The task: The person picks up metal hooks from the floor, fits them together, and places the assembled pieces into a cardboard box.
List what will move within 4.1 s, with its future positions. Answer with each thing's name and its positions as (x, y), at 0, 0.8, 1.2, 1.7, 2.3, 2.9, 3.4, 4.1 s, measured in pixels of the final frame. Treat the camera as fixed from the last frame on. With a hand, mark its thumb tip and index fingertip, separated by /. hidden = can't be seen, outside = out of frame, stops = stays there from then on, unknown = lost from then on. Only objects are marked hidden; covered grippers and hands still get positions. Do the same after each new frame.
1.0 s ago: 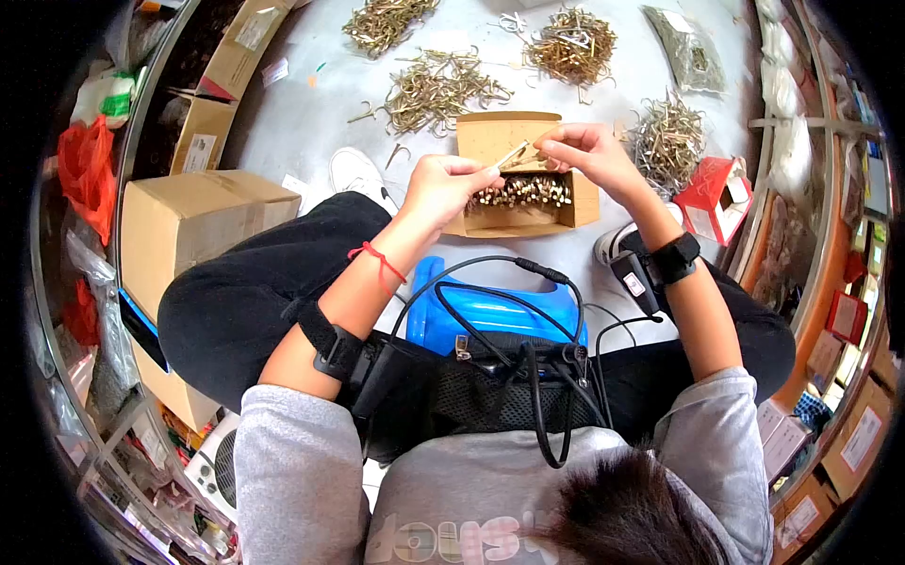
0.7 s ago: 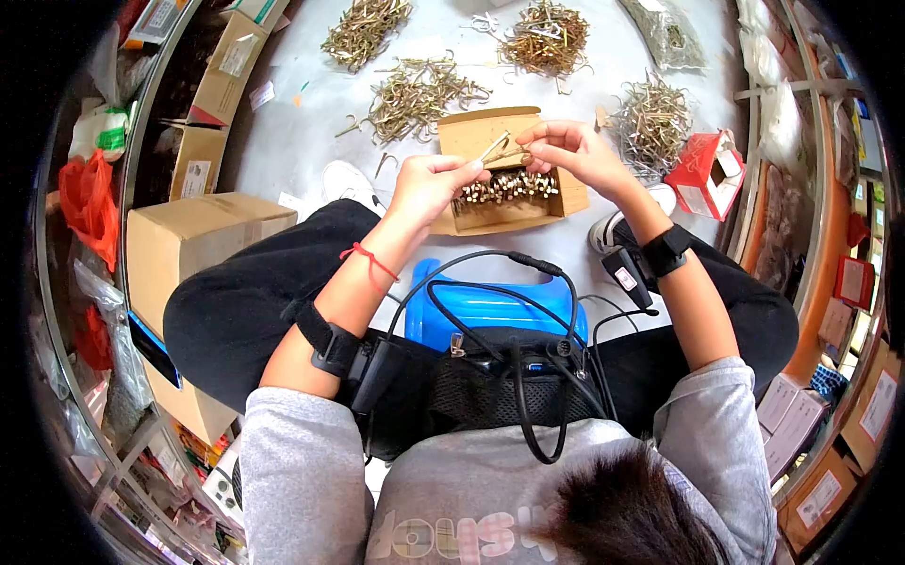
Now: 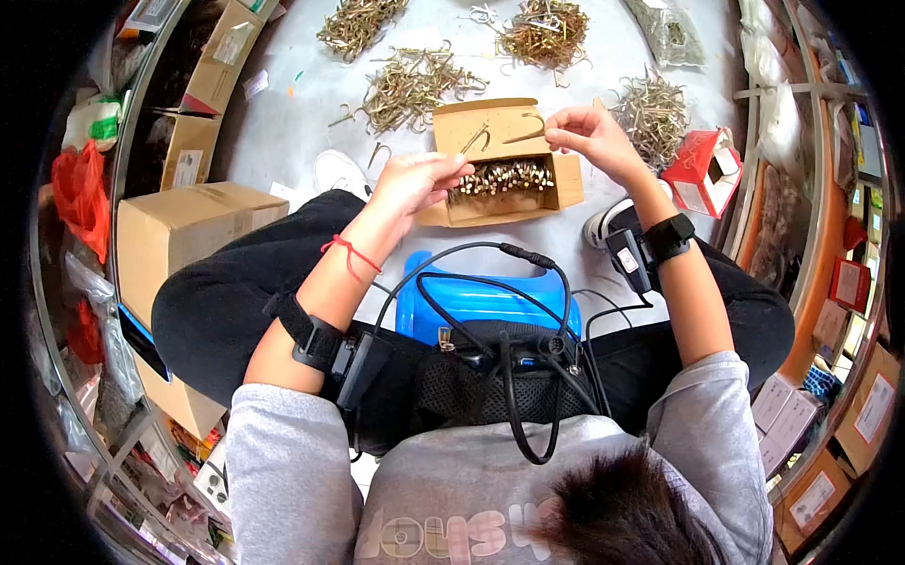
brass metal hook: (527, 133) (515, 176) hidden hidden hidden hidden hidden hidden
brass metal hook: (475, 138) (480, 147) (483, 149) (478, 145) (468, 140) (453, 182) (458, 179) hidden
left hand: (460, 158)/(465, 162) (463, 167)/(469, 172) (465, 168)/(469, 174) (464, 167)/(469, 173) (437, 152)/(435, 151) (407, 162)/(410, 144) (416, 150)/(418, 142) (398, 121)/(395, 118)
right hand: (548, 136)/(546, 134) (517, 179)/(524, 181) (528, 157)/(536, 160) (490, 124)/(490, 126) (489, 130)/(489, 130) (460, 184)/(462, 179) (462, 177)/(463, 172) (560, 146)/(564, 149)

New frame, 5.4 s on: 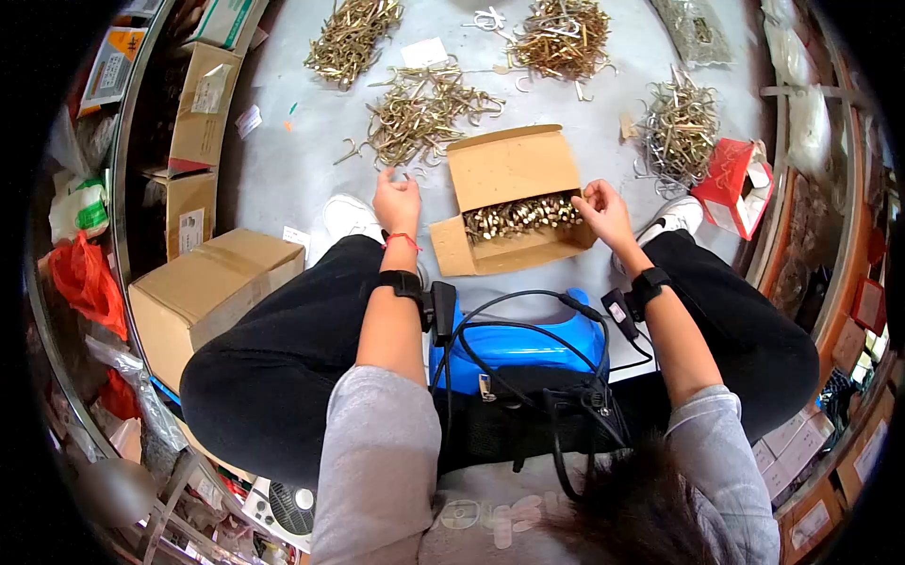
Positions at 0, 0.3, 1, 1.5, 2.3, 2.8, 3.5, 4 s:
brass metal hook: (400, 175) (424, 167) (502, 203) (513, 234) hidden hidden hidden hidden
brass metal hook: (349, 154) (349, 154) (349, 154) (349, 154) (349, 154) (352, 155) (356, 157) (367, 120)
left hand: (410, 179)/(395, 173) (420, 160)/(411, 152) (487, 205)/(479, 201) (508, 240)/(494, 238) (365, 173)/(356, 171) (356, 155)/(348, 149) (358, 166)/(351, 161) (372, 126)/(365, 123)
right hand: (573, 200)/(587, 198) (575, 204)/(589, 198) (577, 218)/(586, 202) (580, 219)/(587, 205) (598, 200)/(597, 202) (606, 200)/(603, 204) (612, 197)/(608, 202) (618, 171)/(617, 172)

